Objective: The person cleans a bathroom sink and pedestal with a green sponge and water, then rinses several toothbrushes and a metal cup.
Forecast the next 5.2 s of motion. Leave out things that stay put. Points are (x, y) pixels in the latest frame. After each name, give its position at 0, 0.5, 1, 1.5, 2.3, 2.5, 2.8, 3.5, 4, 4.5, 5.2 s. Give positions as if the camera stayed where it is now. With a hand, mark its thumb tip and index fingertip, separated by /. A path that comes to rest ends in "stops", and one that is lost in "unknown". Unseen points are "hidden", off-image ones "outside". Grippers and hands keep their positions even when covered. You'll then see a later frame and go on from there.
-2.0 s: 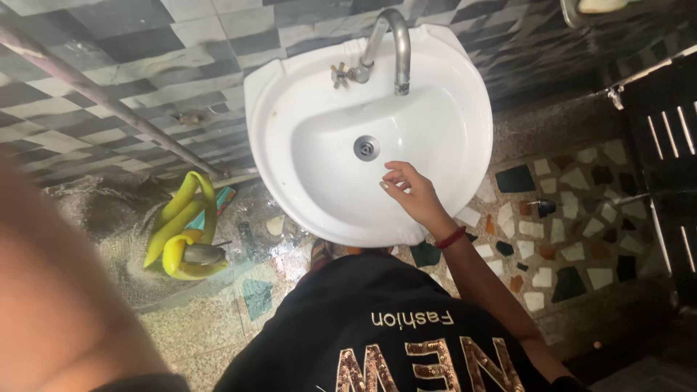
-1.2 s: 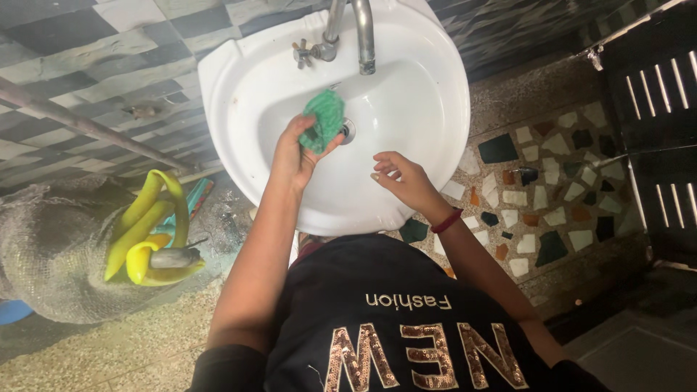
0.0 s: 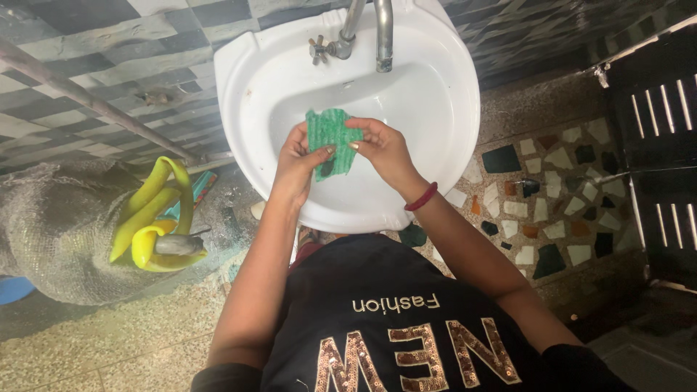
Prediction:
green scouring sponge: (332, 140) (309, 161) (281, 189) (285, 188) (305, 177) (329, 163) (371, 117) (257, 101) (319, 65) (291, 55) (313, 54)
left hand: (331, 150)/(316, 120) (306, 165)/(296, 168) (266, 194)/(269, 184) (267, 195)/(271, 182) (293, 184)/(294, 170) (317, 161)/(322, 150) (358, 114)/(364, 105) (272, 117)/(261, 92) (318, 63)/(307, 21) (302, 85)/(300, 62) (304, 64)/(313, 49)
right hand: (354, 145)/(349, 126) (322, 134)/(323, 122) (319, 50)/(320, 46) (318, 58)/(322, 54) (315, 142)/(302, 140) (353, 172)/(349, 163) (413, 164)/(410, 154) (392, 66)/(357, 63) (399, 67)/(361, 61) (399, 75)/(362, 70) (396, 86)/(359, 71)

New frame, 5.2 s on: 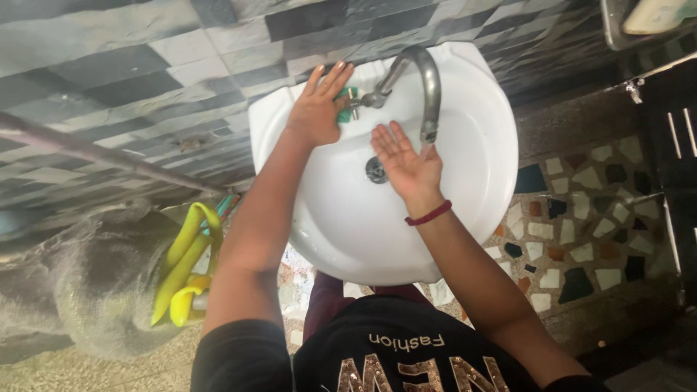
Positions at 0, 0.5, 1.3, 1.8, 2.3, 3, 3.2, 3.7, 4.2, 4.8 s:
green scouring sponge: (344, 108) (297, 134) (360, 109) (361, 111) (345, 115) (276, 179) (279, 122) (281, 106) (328, 246) (331, 203)
left hand: (336, 119)/(344, 102) (318, 170)/(308, 137) (359, 123)/(343, 71) (358, 126)/(343, 70) (346, 125)/(332, 82) (294, 196)/(284, 174) (288, 153)/(288, 125) (285, 136)/(273, 107) (333, 262)/(327, 239) (349, 220)/(344, 211)
right hand: (429, 140)/(391, 124) (431, 130)/(392, 121) (440, 132)/(397, 128) (434, 131)/(390, 128) (433, 130)/(390, 124) (422, 137)/(397, 126) (417, 141)/(392, 131) (410, 145)/(382, 138) (421, 135)/(399, 124) (437, 153)/(417, 141)

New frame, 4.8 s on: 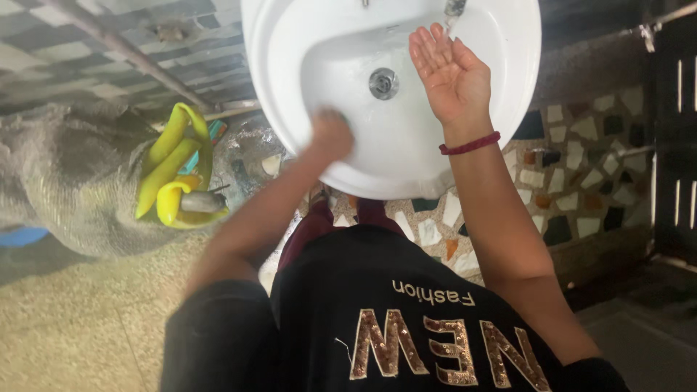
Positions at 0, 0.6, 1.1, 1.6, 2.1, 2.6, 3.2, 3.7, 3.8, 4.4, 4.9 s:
green scouring sponge: (330, 117) (372, 120) (297, 85) (449, 163) (368, 133) (329, 79) (408, 170) (496, 128) (513, 93) outside outside
left hand: (349, 135)/(343, 127) (375, 122)/(373, 108) (294, 109)/(299, 81) (444, 179)/(445, 156) (372, 137)/(372, 124) (335, 103)/(334, 86) (411, 183)/(420, 166) (487, 161)/(505, 137) (506, 125)/(521, 98) (470, 0)/outside outside
right hand: (457, 44)/(435, 30) (459, 108)/(448, 96) (469, 118)/(454, 110) (522, 134)/(508, 124) (516, 151)/(505, 142) (516, 151)/(508, 143) (538, 145)/(527, 138) (556, 138)/(544, 133) (555, 130)/(543, 125) (580, 76)/(567, 73) (583, 41)/(567, 42)

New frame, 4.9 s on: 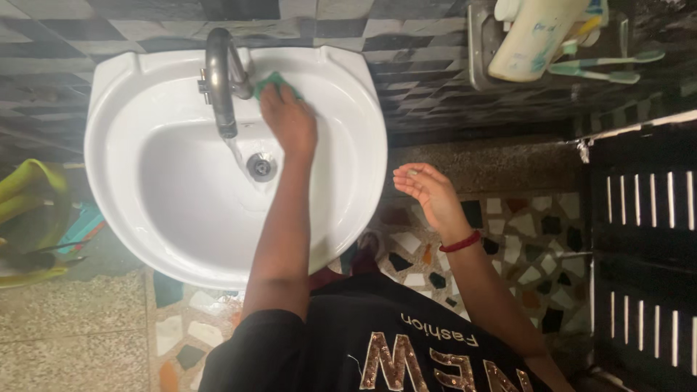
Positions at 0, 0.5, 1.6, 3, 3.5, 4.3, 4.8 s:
green scouring sponge: (270, 84) (324, 54) (190, 137) (299, 210) (344, 169) (291, 148) (327, 203)
left hand: (303, 99)/(292, 80) (343, 75)/(335, 56) (240, 111)/(219, 126) (295, 221)/(298, 201) (341, 195)/(338, 174) (293, 169)/(289, 146) (325, 222)/(324, 206)
right hand: (417, 171)/(405, 169) (421, 164)/(410, 163) (362, 149)/(354, 133) stops

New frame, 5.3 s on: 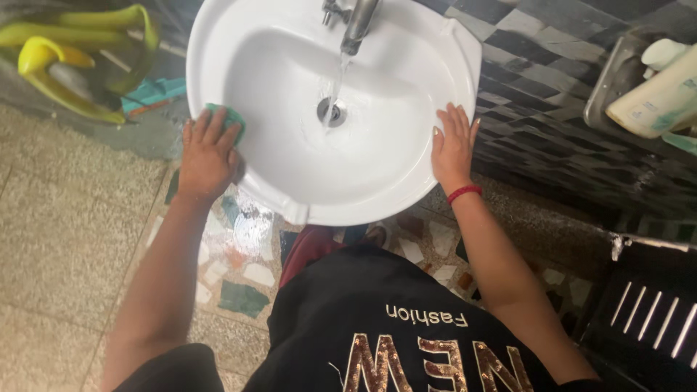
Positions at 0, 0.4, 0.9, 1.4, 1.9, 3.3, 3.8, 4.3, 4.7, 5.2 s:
green scouring sponge: (225, 121) (272, 2) (341, 19) (255, 10) (404, 49) (418, 27) (453, 73) (473, 47) (480, 110) (311, 197)
left hand: (233, 148)/(236, 121) (293, 39)/(286, 5) (339, 21)/outside (258, 36)/(260, 15) (408, 77)/(410, 65) (417, 45)/(422, 23) (456, 56)/(448, 57) (473, 65)/(473, 59) (472, 145)/(473, 142) (310, 201)/(314, 182)
right hand: (438, 130)/(439, 112) (424, 134)/(442, 111) (424, 133)/(444, 110) (423, 134)/(444, 112) (424, 132)/(442, 110) (420, 135)/(472, 106) (414, 138)/(477, 111) (413, 140)/(482, 116) (455, 181)/(516, 169) (385, 176)/(414, 150)

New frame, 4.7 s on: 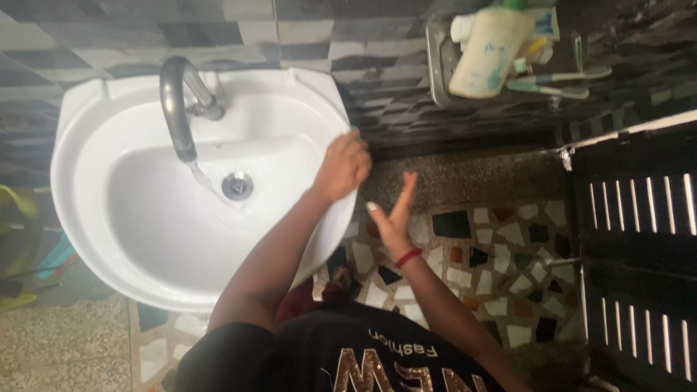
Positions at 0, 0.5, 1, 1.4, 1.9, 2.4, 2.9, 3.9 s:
green scouring sponge: (354, 135) (247, 286) (119, 120) (125, 124) (144, 95) (149, 146) (212, 179) (130, 76)
left hand: (364, 166)/(364, 163) (247, 291)/(243, 271) (125, 132)/(102, 115) (123, 138)/(127, 117) (115, 98)/(139, 90) (134, 144)/(145, 127) (198, 171)/(213, 161) (135, 90)/(138, 80)
right hand: (367, 204)/(410, 169) (305, 231)/(318, 195) (306, 225)/(317, 190) stops

